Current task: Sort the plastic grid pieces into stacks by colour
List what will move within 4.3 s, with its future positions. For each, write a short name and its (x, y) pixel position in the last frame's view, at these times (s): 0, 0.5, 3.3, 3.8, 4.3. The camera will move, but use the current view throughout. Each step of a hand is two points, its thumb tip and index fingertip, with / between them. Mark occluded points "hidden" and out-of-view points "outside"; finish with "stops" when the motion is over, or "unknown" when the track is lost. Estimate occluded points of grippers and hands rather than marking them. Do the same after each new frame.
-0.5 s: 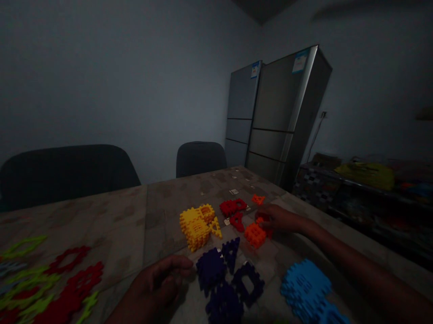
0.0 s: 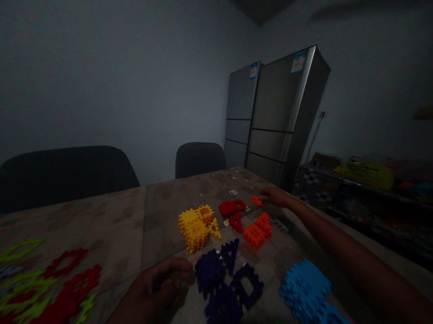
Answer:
orange triangular grid piece: (257, 200) (254, 201) hidden hidden outside
right hand: (257, 199)/(256, 195) (247, 201)/(246, 197) (267, 218)/(258, 206) (266, 224)/(263, 214) (260, 221)/(262, 214)

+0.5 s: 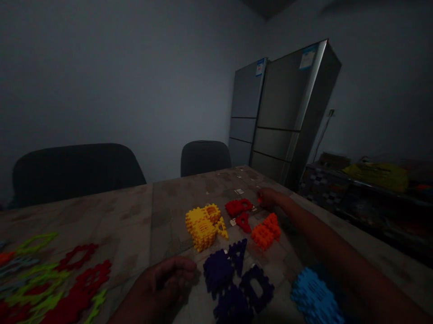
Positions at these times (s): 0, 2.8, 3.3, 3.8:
orange triangular grid piece: (260, 201) hidden hidden outside
right hand: (253, 200)/(252, 196) (274, 219)/(265, 206) (273, 224)/(270, 214) (267, 221)/(269, 214)

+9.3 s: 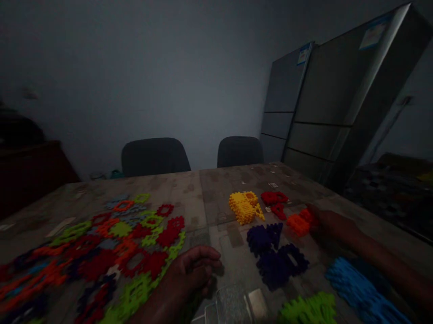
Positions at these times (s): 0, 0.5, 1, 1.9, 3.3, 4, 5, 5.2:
purple square frame piece: hidden hidden (76, 315) (88, 304) outside stops
purple square lattice piece: hidden hidden hidden hidden (39, 305) (48, 302) (9, 290) (8, 289)
left hand: (221, 266)/(217, 260) (81, 264)/(75, 258) outside outside/(94, 316) (43, 309)/(32, 311) outside/(68, 285) outside/(28, 279) outside/(17, 273)

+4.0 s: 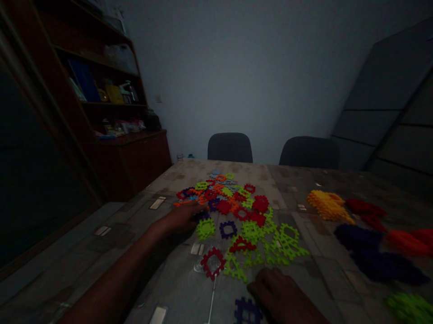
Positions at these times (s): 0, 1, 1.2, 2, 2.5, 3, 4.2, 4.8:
purple square lattice piece: (202, 216) (194, 202) (202, 200) (248, 291) (246, 308) (240, 310) (235, 306) (235, 306)
purple square grid piece: (214, 204) (214, 204) (214, 204) (214, 204) (214, 204) (214, 204) (208, 200) (223, 243)
left hand: (190, 225)/(207, 212) (193, 210)/(198, 200) (195, 206)/(202, 194) (223, 303)/(251, 279) outside/(251, 281) outside/(249, 291) (213, 207)/(212, 193) (220, 264)/(225, 233)
right hand: (258, 307)/(250, 294) outside/(257, 306) outside/(255, 305) (278, 269)/(278, 275) (277, 272)/(276, 278) stops

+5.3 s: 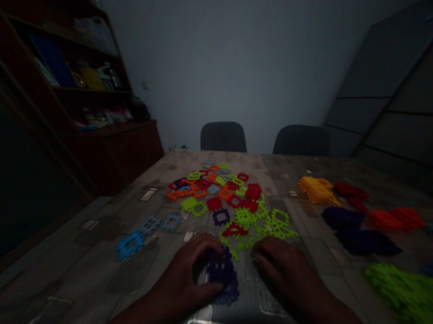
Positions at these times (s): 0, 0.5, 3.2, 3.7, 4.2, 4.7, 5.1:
purple square frame piece: (221, 216) (221, 216) (221, 216) (221, 216) (218, 220) (229, 216) (265, 264)
purple square grid piece: (219, 266) (225, 281) hidden (223, 287) stops
purple square frame piece: (181, 183) (181, 183) (206, 187) (262, 277) stops
left hand: (219, 282)/(222, 255) (221, 281)/(221, 262) (225, 275)/(220, 268) (226, 317)/(231, 260) (227, 286)/(232, 270) (228, 286)/(231, 272) (222, 302)/(230, 265)
right hand: (260, 256)/(255, 261) (259, 257)/(254, 264) (217, 187)/(215, 188) (278, 261)/(277, 260) (221, 231)/(218, 219) (235, 213)/(227, 209) (270, 260)/(266, 256)

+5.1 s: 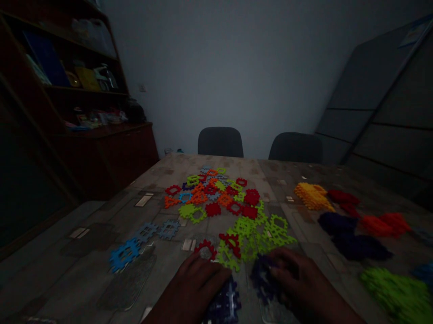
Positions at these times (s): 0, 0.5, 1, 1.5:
purple square frame piece: (265, 272) (263, 288) (264, 282) (263, 286)
left hand: (222, 315)/(231, 275) outside/(231, 275) (206, 320)/(231, 273) (208, 322)/(233, 276)
right hand: (271, 268)/(266, 264) (282, 314)/(255, 266) (278, 309)/(257, 263) (277, 315)/(257, 269)

